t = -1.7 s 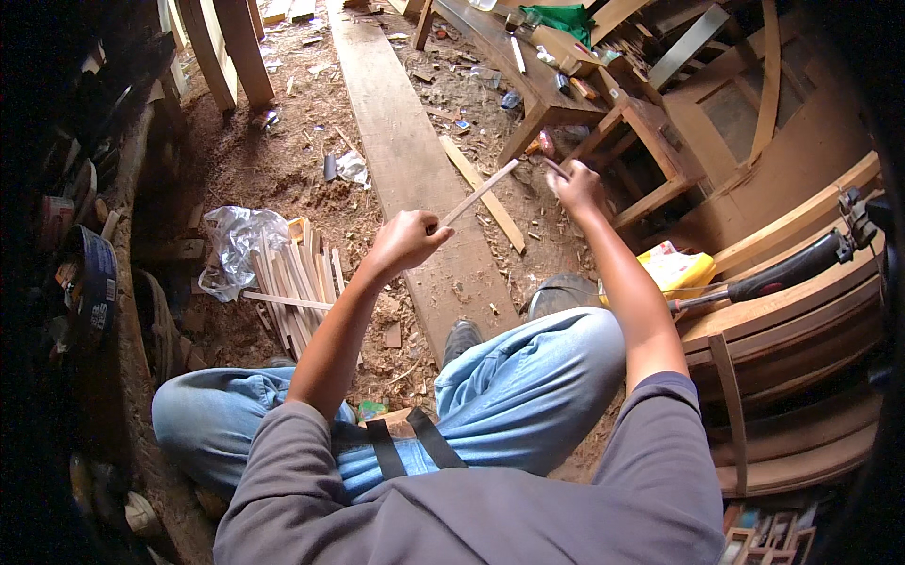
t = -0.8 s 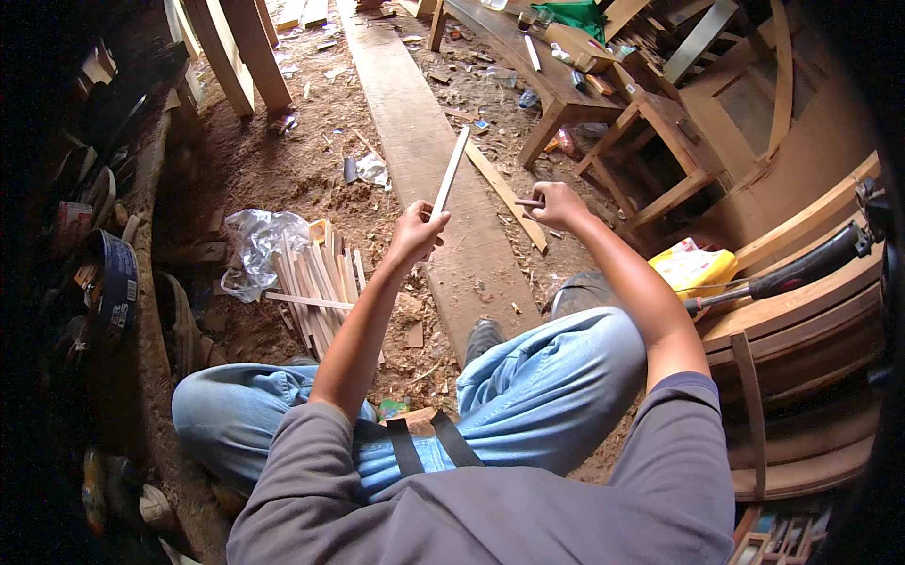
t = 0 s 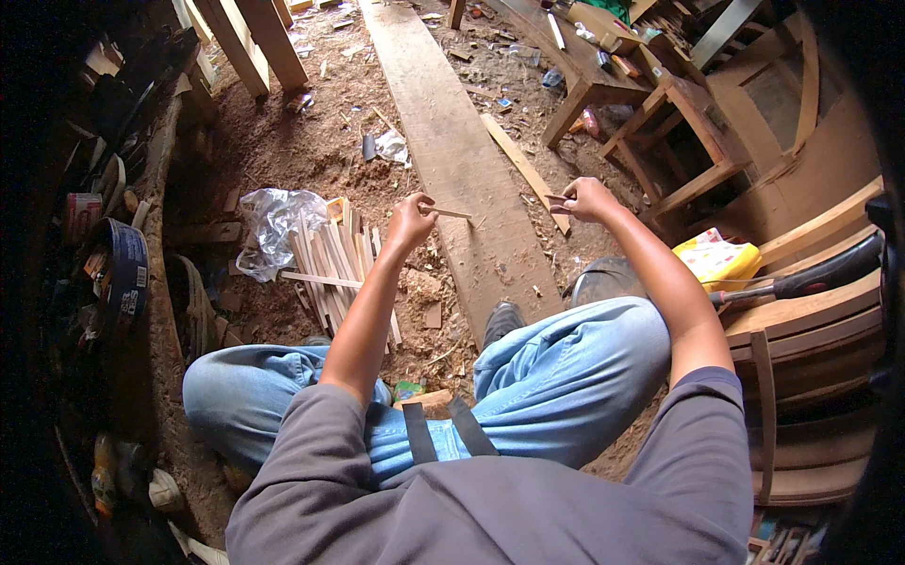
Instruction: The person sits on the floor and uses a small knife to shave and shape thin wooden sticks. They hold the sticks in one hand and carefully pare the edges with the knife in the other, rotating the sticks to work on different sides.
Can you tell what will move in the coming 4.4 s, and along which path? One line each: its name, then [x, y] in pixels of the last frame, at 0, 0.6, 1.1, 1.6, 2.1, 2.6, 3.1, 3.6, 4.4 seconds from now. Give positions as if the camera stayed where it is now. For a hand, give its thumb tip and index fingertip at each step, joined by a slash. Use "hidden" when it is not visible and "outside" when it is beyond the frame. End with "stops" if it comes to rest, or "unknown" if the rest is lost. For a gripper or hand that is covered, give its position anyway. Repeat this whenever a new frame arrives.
thin pale wooden stick: [444, 212] [450, 213] [426, 178] [383, 197] [463, 220] [481, 181] [460, 201] [446, 200] [436, 203]
folded brown sandpaper: [560, 202] [556, 169] [450, 75] [407, 79] [529, 101] [588, 101] [546, 115] [526, 113] [496, 127]
left hand: [435, 214]/[430, 204] [445, 201]/[436, 194] [414, 146]/[421, 147] [384, 121]/[407, 122] [482, 162]/[500, 172] [478, 161]/[504, 175] [479, 159]/[498, 170] [462, 156]/[479, 162] [457, 157]/[479, 153]
right hand: [564, 206]/[565, 198] [554, 163]/[551, 164] [441, 92]/[437, 67] [430, 109]/[393, 79] [514, 122]/[515, 100] [573, 107]/[574, 98] [544, 130]/[543, 116] [540, 143]/[514, 125] [523, 155]/[498, 136]

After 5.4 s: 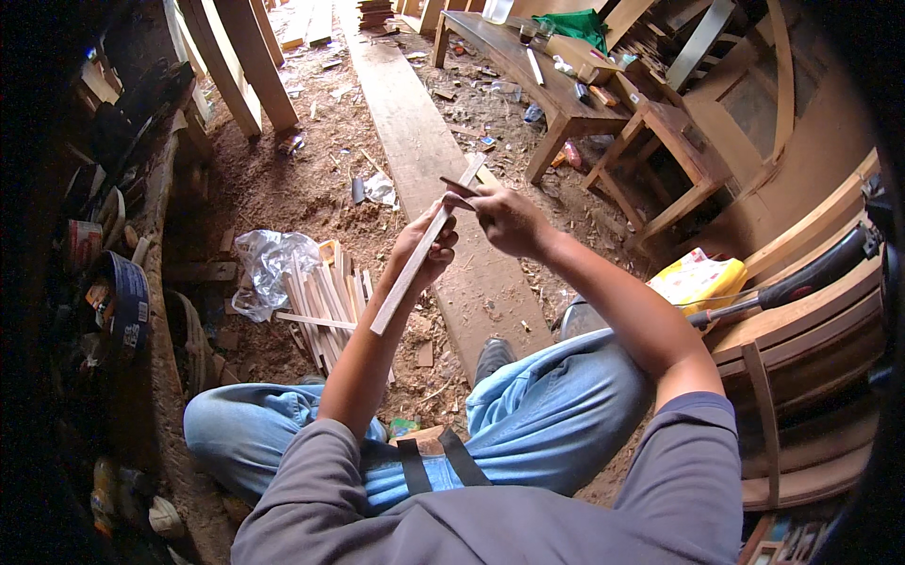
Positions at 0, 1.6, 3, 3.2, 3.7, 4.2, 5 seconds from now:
thin pale wooden stick: [427, 242] [417, 236] [414, 236] [411, 238] [410, 240] [404, 238] [397, 235]
folded brown sandpaper: [460, 191] [413, 241] [381, 292] [390, 273] [383, 287] [381, 289] [392, 260]
left hand: [433, 204]/[456, 192] [417, 208]/[436, 204] [423, 228]/[430, 207] [422, 232]/[426, 207] [419, 225]/[422, 213] [415, 219]/[414, 218] [400, 214]/[405, 218]
right hand: [486, 210]/[462, 202] [447, 247]/[427, 249] [424, 296]/[399, 296] [424, 291]/[403, 288] [423, 295]/[400, 298] [422, 293]/[404, 294] [424, 287]/[400, 286]

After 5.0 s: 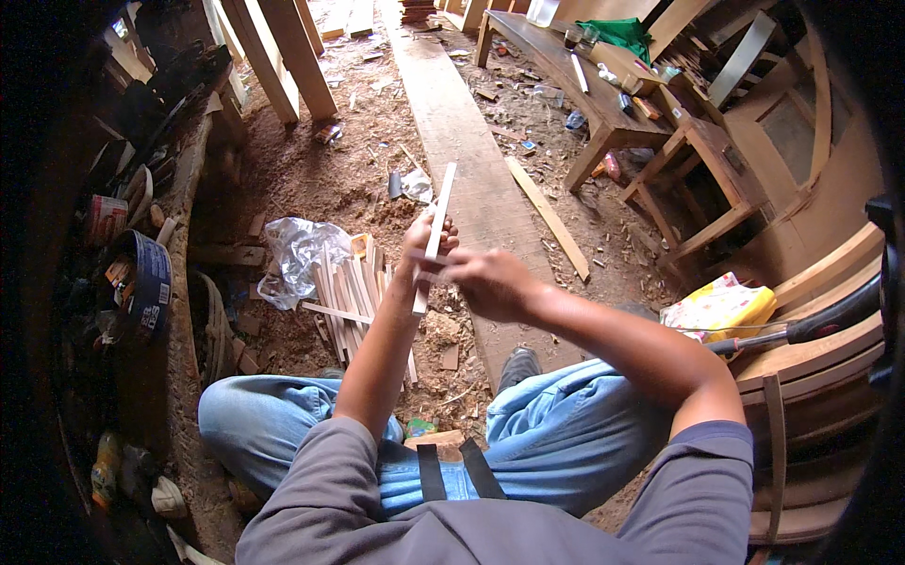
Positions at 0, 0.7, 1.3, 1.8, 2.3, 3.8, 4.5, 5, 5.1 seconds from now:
thin pale wooden stick: [434, 236] [434, 234] [447, 253] [459, 254] [466, 236] [478, 238] [477, 260] [476, 259] [468, 255]
folded brown sandpaper: [428, 263] [422, 277] [522, 180] [534, 178] [584, 177] [499, 196] [538, 177] [546, 181] [538, 172]
left hand: [439, 215]/[443, 219] [442, 211]/[450, 200] [469, 212]/[488, 206] [473, 217]/[494, 214] [472, 211]/[494, 205] [485, 212]/[495, 228] [509, 236]/[514, 246] stops
right hand: [459, 293]/[435, 289] [466, 292]/[448, 295] [529, 214]/[501, 197] [545, 207]/[519, 186] [589, 190]/[568, 165] [534, 219]/[512, 208] [564, 196]/[533, 174] [568, 201]/[544, 181] [563, 200]/[537, 182]

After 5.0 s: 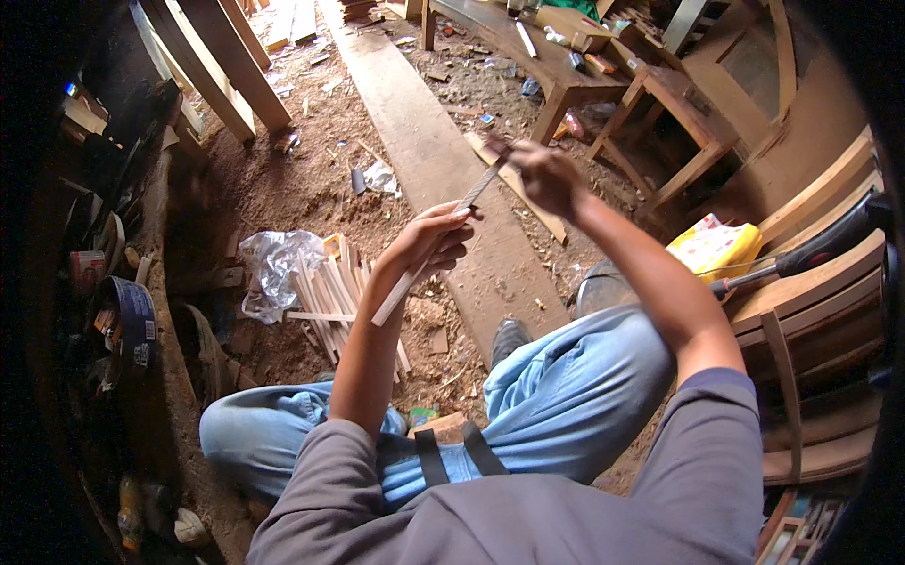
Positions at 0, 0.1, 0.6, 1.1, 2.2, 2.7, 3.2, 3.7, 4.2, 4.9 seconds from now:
thin pale wooden stick: [438, 237] [429, 236] [435, 238] [437, 235] [436, 227] [420, 218] [404, 217] [400, 217] [400, 212] [420, 213]
folded brown sandpaper: [499, 148] [490, 141] [486, 152] [507, 136] [439, 193] [395, 251] [392, 250] [392, 242] [395, 248] [429, 182]
left hand: [464, 212]/[477, 220] [459, 208]/[473, 215] [462, 212]/[472, 216] [461, 214]/[470, 217] [439, 203]/[459, 211] [416, 188]/[438, 190] [404, 189]/[417, 197] [401, 191]/[414, 196] [394, 187]/[408, 191] [420, 188]/[431, 198]
right hand: [526, 164]/[498, 149] [520, 165]/[490, 151] [512, 175]/[486, 162] [522, 168]/[494, 154] [476, 211]/[446, 203] [433, 265]/[415, 264] [430, 269]/[408, 269] [430, 258]/[412, 257] [430, 267]/[412, 262] [468, 193]/[429, 181]

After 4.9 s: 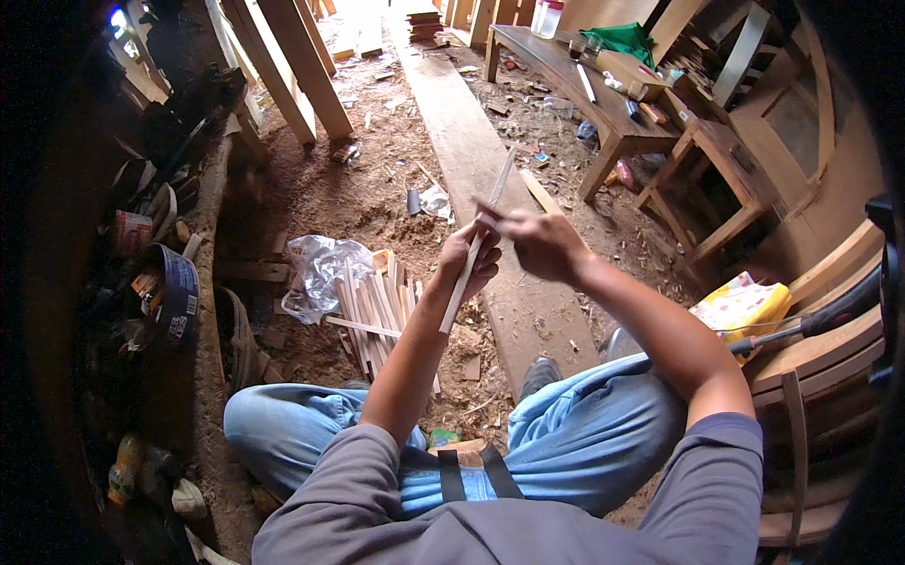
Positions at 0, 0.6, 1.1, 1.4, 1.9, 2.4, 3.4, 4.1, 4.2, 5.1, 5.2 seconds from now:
thin pale wooden stick: [477, 243] [493, 246] [489, 249] [493, 260] [480, 256] [485, 278] [489, 264] [499, 320] [502, 321] [513, 256] [516, 271]
folded brown sandpaper: [489, 215] [531, 178] [519, 183] [548, 177] [585, 204] [582, 208] stops
left hand: [479, 219]/[489, 230] [494, 227]/[501, 244] [498, 225]/[505, 246] [505, 230]/[511, 251] [491, 240]/[491, 250] [497, 277]/[492, 277] [507, 275]/[502, 273] [503, 319]/[495, 316] [508, 324]/[499, 321] [522, 283]/[517, 284] [517, 299]/[513, 299]
right hand: [525, 230]/[490, 214] [543, 214]/[520, 203] [550, 211]/[522, 194] [567, 207]/[541, 176] [592, 227]/[588, 216] stops

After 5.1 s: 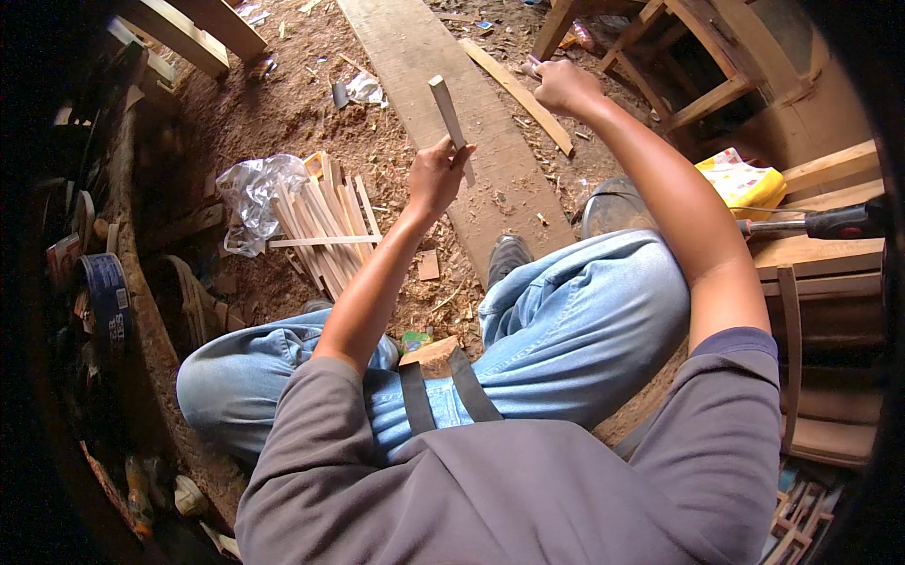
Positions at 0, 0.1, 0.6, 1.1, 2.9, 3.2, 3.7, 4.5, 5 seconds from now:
thin pale wooden stick: [454, 127] [461, 144] [461, 134] [446, 136] [479, 160] [487, 180] [464, 168] [423, 74] [419, 92]
folded brown sandpaper: [533, 66] [530, 68] [533, 67] [535, 71] [531, 79] [540, 75] [531, 78] [475, 46] [463, 46]
left hand: [469, 155]/[464, 157] [467, 175]/[463, 176] [473, 158]/[468, 160] [464, 154]/[463, 154] [484, 184]/[480, 183] [490, 197]/[484, 196] [467, 191]/[461, 192] [424, 85]/[433, 102] [426, 79]/[429, 94]
right hand: [544, 87]/[538, 76] [543, 89]/[539, 79] [546, 88]/[529, 72] [546, 92]/[543, 81] [546, 97]/[539, 87] [554, 95]/[548, 87] [545, 97]/[536, 87] [484, 70]/[490, 60] [478, 71]/[451, 45]

